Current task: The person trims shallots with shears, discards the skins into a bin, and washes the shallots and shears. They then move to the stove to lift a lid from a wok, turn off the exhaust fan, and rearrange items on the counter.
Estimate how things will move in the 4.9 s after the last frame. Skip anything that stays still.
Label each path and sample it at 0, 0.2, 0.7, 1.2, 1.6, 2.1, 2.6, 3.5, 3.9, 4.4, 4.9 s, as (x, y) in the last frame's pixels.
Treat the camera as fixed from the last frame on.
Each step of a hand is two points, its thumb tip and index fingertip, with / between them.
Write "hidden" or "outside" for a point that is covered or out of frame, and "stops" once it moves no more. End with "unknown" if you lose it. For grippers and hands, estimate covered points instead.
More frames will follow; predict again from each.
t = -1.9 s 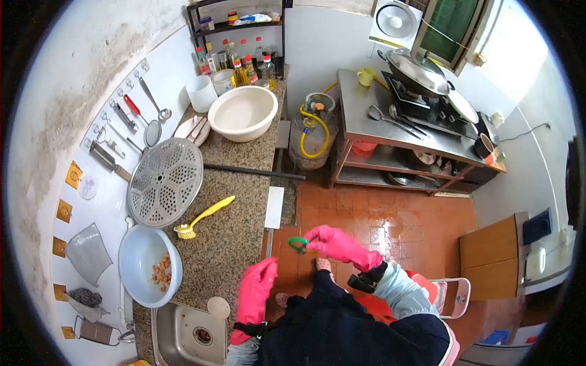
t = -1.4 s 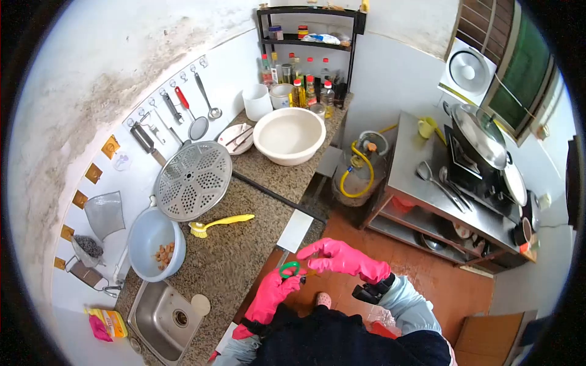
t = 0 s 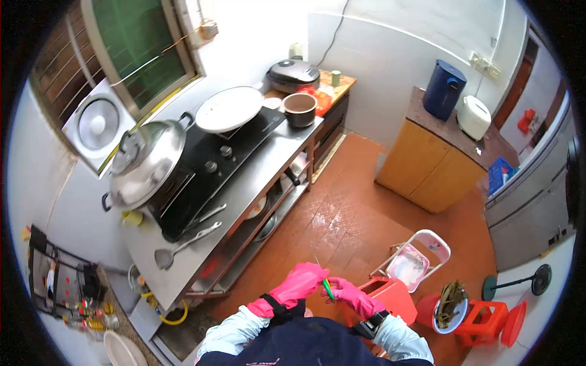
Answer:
green and yellow kitchen shears: (326, 285) (346, 239) (379, 172) (384, 124) (373, 111) (359, 104) (361, 104) (367, 106) (365, 104) (370, 107) (360, 99)
dark cabinet drawer: (333, 115) (333, 115) (333, 115) (333, 115) hidden hidden hidden hidden hidden (339, 113) (345, 116)
left hand: (321, 281)/(324, 275) (334, 227)/(335, 221) (339, 159)/(342, 160) (339, 125)/(334, 123) (325, 114)/(323, 117) (326, 120)/(325, 120) (325, 128)/(322, 125) (323, 124)/(324, 125) (326, 117)/(325, 119) (327, 118)/(329, 121) (343, 120)/(344, 125)
right hand: (329, 292)/(323, 282) (344, 250)/(342, 242) (377, 174)/(377, 176) (387, 126)/(385, 127) (373, 112)/(375, 115) (362, 104)/(362, 107) (364, 104)/(364, 106) (370, 105)/(369, 107) (367, 103)/(368, 106) (372, 105)/(372, 109) (365, 100)/(363, 98)

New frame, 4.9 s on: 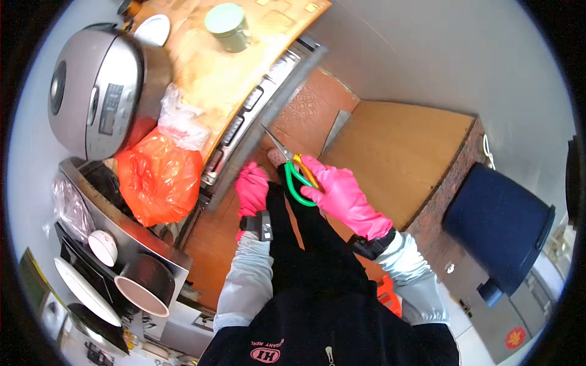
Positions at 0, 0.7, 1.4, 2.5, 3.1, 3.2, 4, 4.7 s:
green and yellow kitchen shears: (293, 168) (247, 130) hidden hidden hidden hidden hidden hidden
dark cabinet drawer: (264, 124) (253, 150) (197, 152) hidden hidden hidden hidden hidden
left hand: (247, 163)/(249, 179) (274, 181)/(276, 176) (245, 164)/(244, 159) (219, 283)/(208, 275) (234, 344)/(231, 338) (234, 347)/(231, 342) (255, 353)/(255, 349) (249, 365)/(248, 364)
right hand: (307, 187)/(308, 157) (251, 122)/(243, 117) (279, 168)/(268, 158) (207, 258)/(198, 250) (214, 334)/(208, 328) (212, 337)/(208, 331) (171, 348)/(170, 346) (193, 361)/(188, 358)

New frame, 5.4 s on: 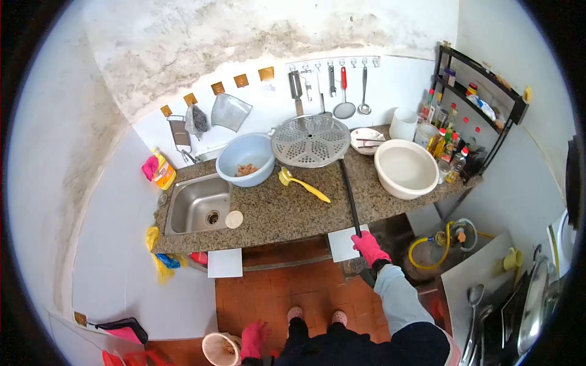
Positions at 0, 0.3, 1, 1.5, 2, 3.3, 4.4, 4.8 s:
long black rod with white tip: (350, 196) (352, 229) (498, 359) hidden hidden (507, 268) (454, 253) (453, 248)
domed steel wok lid: (537, 304) (537, 304) (537, 304) (537, 304) (538, 306) (523, 210) (469, 228) (468, 226)
left hand: (259, 324)/(260, 320) (246, 285)/(250, 282) (302, 274)/(307, 273) (303, 284)/(308, 278) (308, 279)/(311, 278) (263, 266)/(267, 266) (237, 281)/(241, 274) (238, 280)/(243, 280)
right hand: (353, 237)/(358, 238) (354, 280)/(360, 279) outside outside (483, 361)/(487, 361) (459, 303)/(471, 300) (418, 277)/(426, 276) (420, 270)/(428, 269)

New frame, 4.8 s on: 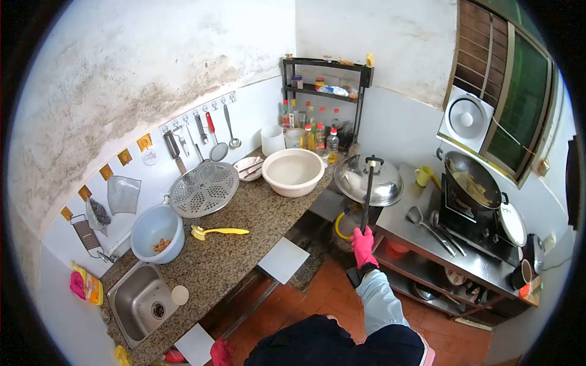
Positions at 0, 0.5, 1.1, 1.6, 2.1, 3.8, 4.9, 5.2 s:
long black rod with white tip: (368, 197) (373, 194) (393, 257) (452, 295) (465, 304) (492, 311) (491, 311) (481, 323)
left hand: (226, 345)/(230, 341) (228, 340)/(228, 340) (265, 314)/(270, 312) (378, 323)/(378, 318) (464, 298)/(460, 308) (493, 313)/(491, 318) (493, 311)/(489, 305) (478, 323)/(477, 317)
right hand: (356, 229)/(362, 225) (363, 227)/(370, 223) (384, 314)/(397, 302) (446, 347)/(454, 333) (472, 337)/(476, 324) (547, 178)/(547, 169) (564, 187)/(561, 181) (553, 228)/(547, 225)

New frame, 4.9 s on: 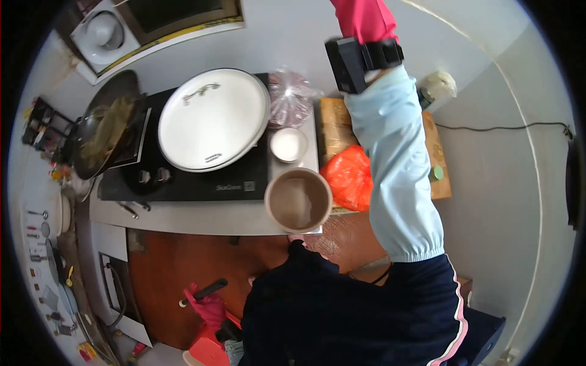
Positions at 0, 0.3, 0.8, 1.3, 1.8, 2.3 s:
long black rod with white tip: (205, 292) (187, 308) (149, 336) (110, 314) (52, 271) hidden
left hand: (206, 291)/(187, 286) (172, 313)/(174, 302) (147, 334)/(151, 326) (110, 313)/(113, 305) (126, 344)/(126, 337) (108, 344)/(108, 340)
right hand: outside (89, 235)/(90, 216) (152, 347)/(142, 337) (106, 325)/(104, 320) (52, 275)/(55, 274) unknown

